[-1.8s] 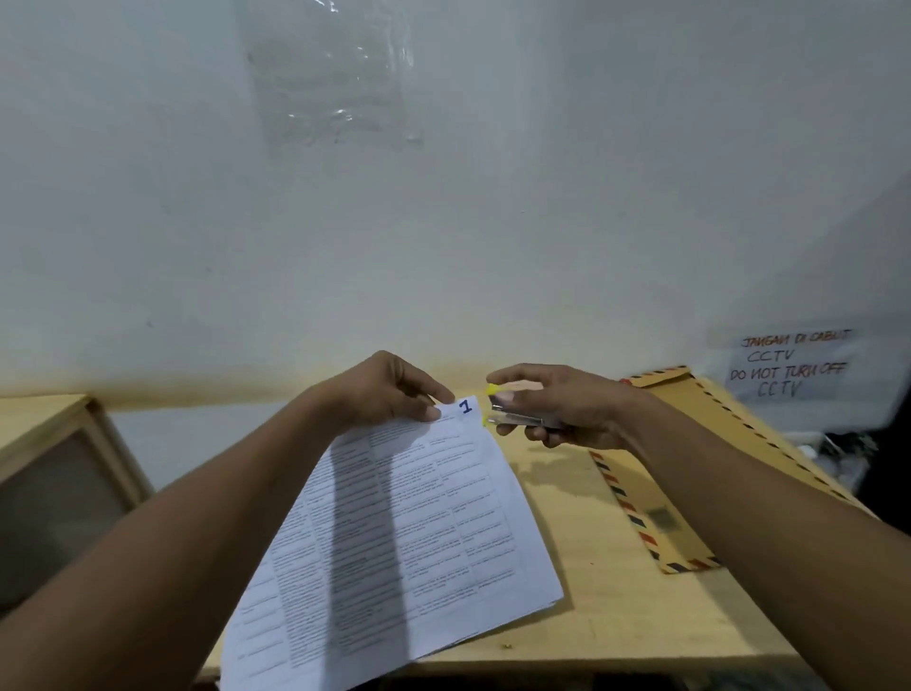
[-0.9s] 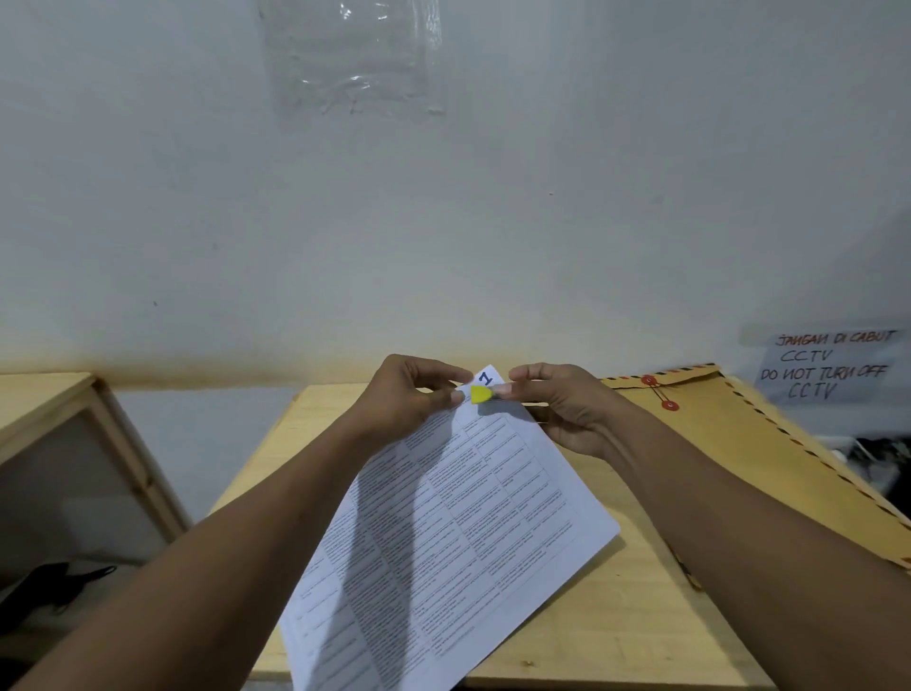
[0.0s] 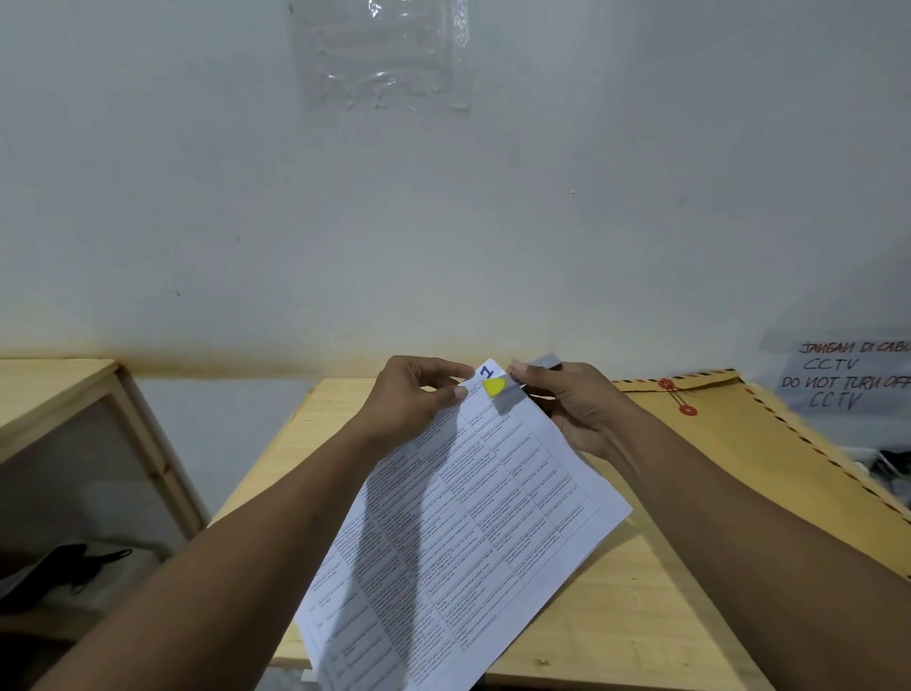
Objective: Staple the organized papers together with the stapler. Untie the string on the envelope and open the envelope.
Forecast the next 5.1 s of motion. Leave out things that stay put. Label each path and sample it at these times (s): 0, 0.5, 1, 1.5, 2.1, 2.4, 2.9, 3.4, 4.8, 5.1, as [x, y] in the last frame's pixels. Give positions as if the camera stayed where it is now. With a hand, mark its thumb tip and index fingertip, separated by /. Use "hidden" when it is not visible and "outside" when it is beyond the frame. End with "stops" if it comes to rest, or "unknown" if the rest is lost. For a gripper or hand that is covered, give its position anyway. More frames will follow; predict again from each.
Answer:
stack of printed papers: [458, 527] [462, 525] [479, 496] [493, 513] [465, 506] [459, 464] stops
yellow and silver stapler: [515, 380] [519, 371] [563, 333] [546, 407] [552, 427] [565, 421] stops
brown string-tie envelope: [769, 467] [769, 467] [769, 467] [769, 467] [769, 467] [769, 467] [796, 482] [838, 511] [805, 489] [791, 499]
left hand: [464, 389]/[472, 372] [463, 381]/[472, 364] [425, 367]/[425, 351] [417, 433]/[416, 415] [401, 429]/[413, 417] [422, 411]/[429, 393] [629, 434]/[625, 407] [691, 446]/[669, 418] [680, 449]/[660, 417] [680, 450]/[659, 416]
right hand: [510, 369]/[507, 378] [512, 355]/[513, 363] [542, 322]/[571, 314] [544, 425]/[536, 400] [568, 437]/[555, 427] [593, 421]/[585, 402] [701, 482]/[694, 465] [723, 416]/[727, 415] [694, 404]/[696, 412] [710, 432]/[704, 414]

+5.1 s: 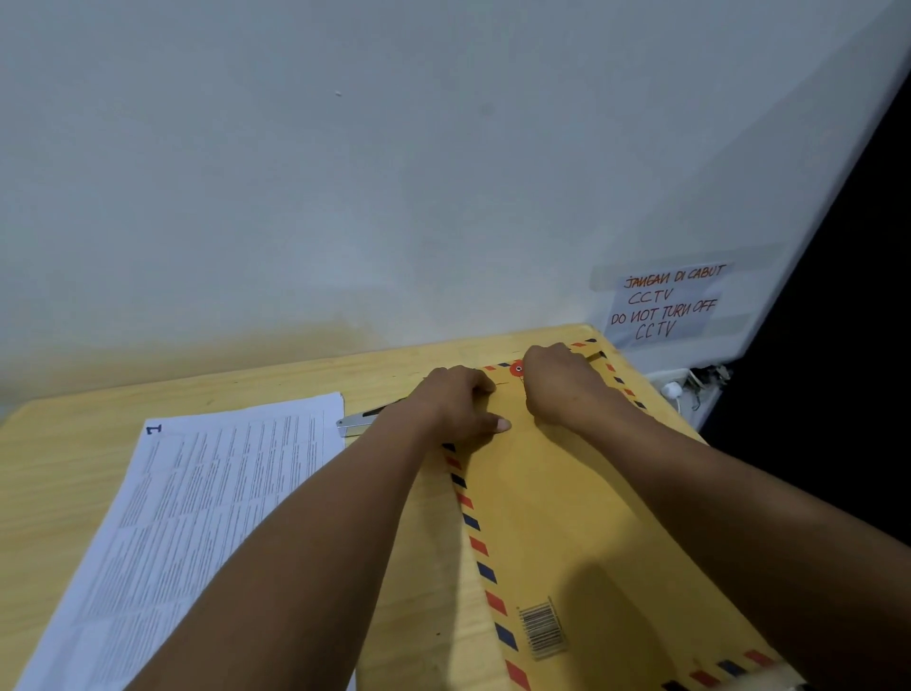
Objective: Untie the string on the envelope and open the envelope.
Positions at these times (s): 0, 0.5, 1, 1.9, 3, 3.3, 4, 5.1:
brown string-tie envelope: [598, 520] [605, 517] [600, 512] [605, 515] [616, 518] [614, 517] [605, 490] [584, 490]
left hand: [509, 421]/[490, 381] [511, 421]/[493, 383] [508, 424]/[491, 382] [509, 424]/[491, 382] [509, 424]/[496, 384] [512, 424]/[498, 378] [463, 319]/[476, 315] [441, 261]/[460, 266]
right hand: [540, 394]/[534, 372] [581, 362]/[585, 367] [519, 300]/[509, 313] [553, 413]/[557, 419] [608, 337]/[599, 344] [566, 290]/[550, 290] [568, 265]/[573, 238] [507, 302]/[519, 296]

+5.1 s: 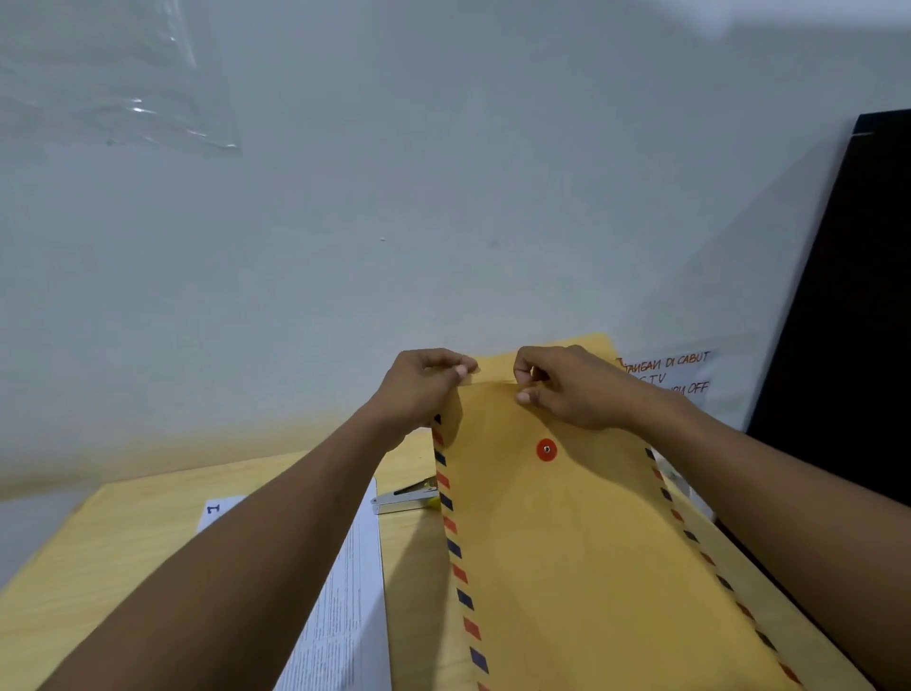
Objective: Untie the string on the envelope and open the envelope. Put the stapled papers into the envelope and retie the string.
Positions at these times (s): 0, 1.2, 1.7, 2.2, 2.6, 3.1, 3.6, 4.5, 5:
stack of printed papers: [342, 613] [342, 613] [342, 613] [342, 613] [342, 613] [342, 613] [350, 622] [350, 638] [395, 526]
brown string-tie envelope: [584, 549] [164, 535] [68, 653] [28, 608] [12, 619] [9, 622] [26, 618] [34, 613] [43, 598]
left hand: [462, 362]/[477, 365] [274, 302]/[234, 296] [182, 494]/[141, 445] [168, 564]/[169, 519] [138, 601]/[140, 560] [134, 612]/[126, 571] [145, 636]/[142, 576] [172, 627]/[150, 569] [184, 605]/[160, 564]
right hand: [516, 393]/[526, 389] [311, 371]/[280, 379] [199, 556]/[191, 527] [221, 540]/[229, 510] [207, 557]/[206, 541] [232, 559]/[225, 536] [312, 553]/[327, 506] [319, 612]/[357, 545] [424, 461]/[392, 426]

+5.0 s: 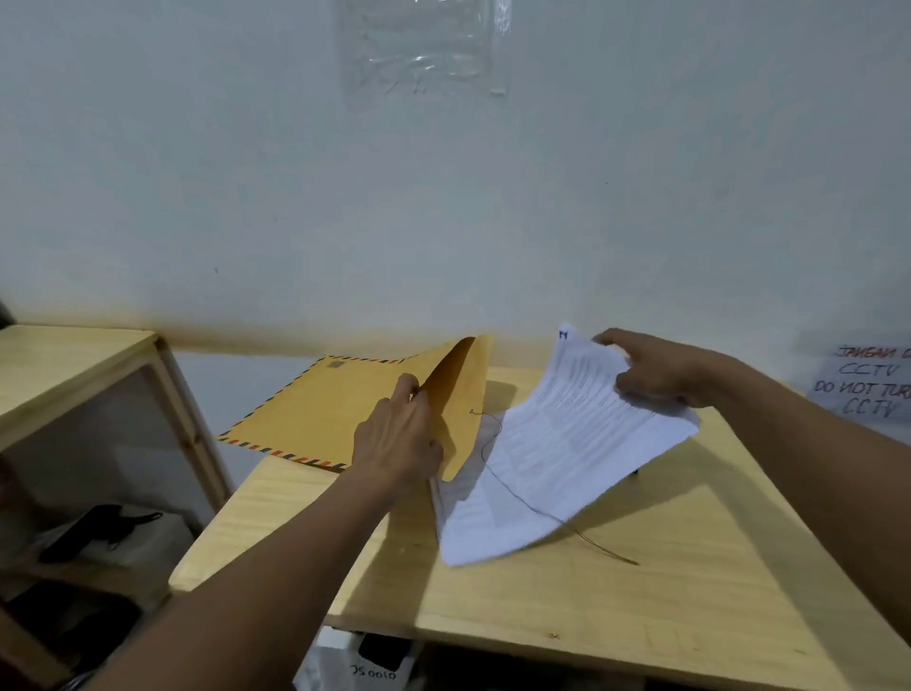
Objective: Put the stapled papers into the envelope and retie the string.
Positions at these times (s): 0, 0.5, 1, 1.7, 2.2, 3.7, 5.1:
stack of printed papers: [555, 449] [672, 367] [629, 347] [588, 366] [597, 363] [486, 424] hidden
brown string-tie envelope: [356, 406] [370, 410] [363, 414] [366, 418] [368, 419] [389, 420] [394, 437]
left hand: [431, 439]/[416, 408] [459, 439]/[445, 409] [454, 446]/[441, 405] [486, 478]/[457, 407] [502, 487]/[462, 401] [515, 508]/[480, 395] [502, 509]/[476, 507]
right hand: [624, 380]/[594, 349] [775, 350]/[727, 320] [739, 351]/[700, 325] [706, 367]/[667, 345] [714, 378]/[672, 358] [508, 411]/[506, 410] [504, 445]/[519, 468]

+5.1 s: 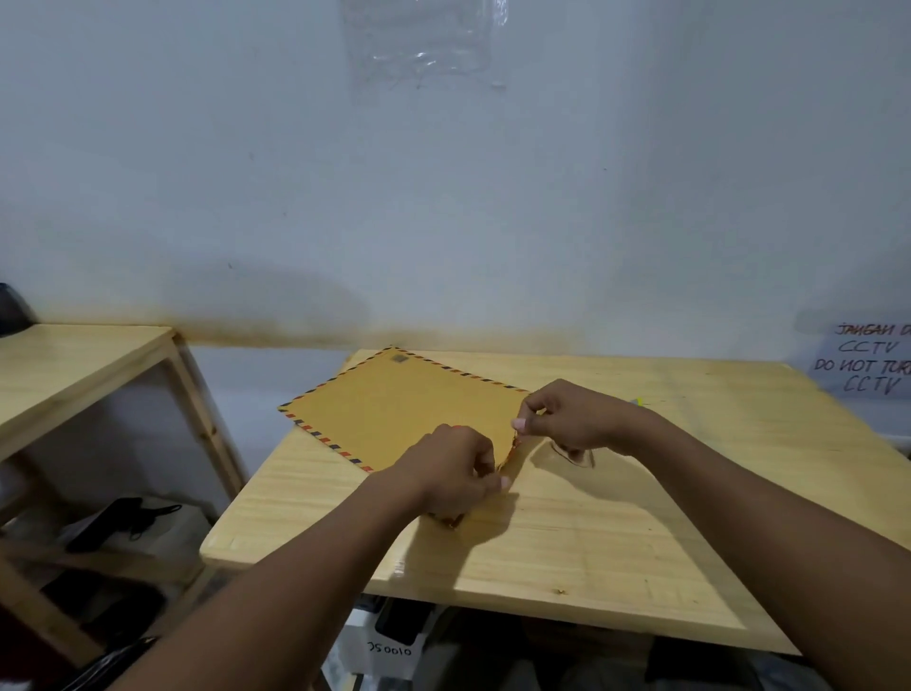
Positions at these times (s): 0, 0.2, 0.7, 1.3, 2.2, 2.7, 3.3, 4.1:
brown string-tie envelope: [406, 413] [426, 419] [429, 427] [442, 431] [443, 437] [438, 434] stops
left hand: [510, 479]/[485, 478] [485, 487]/[475, 497] [488, 506]/[429, 444] [465, 518]/[432, 437] [478, 495]/[430, 437] [456, 516]/[433, 436] [456, 515]/[432, 437] [502, 508]/[435, 434]
right hand: [511, 419]/[525, 440] [515, 413]/[525, 423] [462, 441]/[465, 439] [451, 449]/[458, 446] [503, 504]/[493, 499] [460, 475]/[457, 479] [467, 444]/[472, 445] [459, 444]/[466, 443]

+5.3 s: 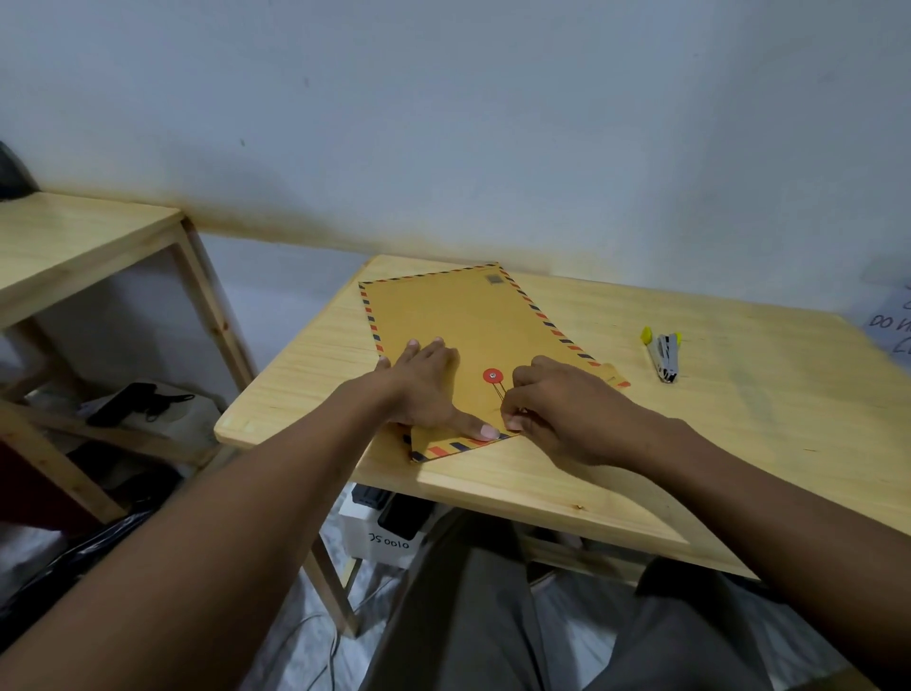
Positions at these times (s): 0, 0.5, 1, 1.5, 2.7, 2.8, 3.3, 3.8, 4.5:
yellow and silver stapler: [663, 355] [663, 355] [663, 355] [663, 355] hidden hidden hidden hidden [705, 344]
brown string-tie envelope: [467, 349] [457, 344] [459, 346] [461, 340] [632, 280] [626, 267] [574, 289] [540, 358] [565, 372]
left hand: [493, 432]/[453, 348] [491, 436]/[455, 349] [494, 431]/[465, 349] [467, 415]/[480, 399] [536, 134]/[534, 113] [545, 189]/[546, 170] [504, 226]/[506, 207] [495, 323]/[483, 300] [521, 336]/[508, 323]
right hand: [504, 413]/[496, 415] [480, 396]/[486, 388] [516, 365]/[513, 366] [581, 382]/[564, 380] [728, 227]/[723, 205] [725, 220]/[721, 196] [654, 246]/[655, 227] [599, 326]/[607, 306] [706, 351]/[706, 339]

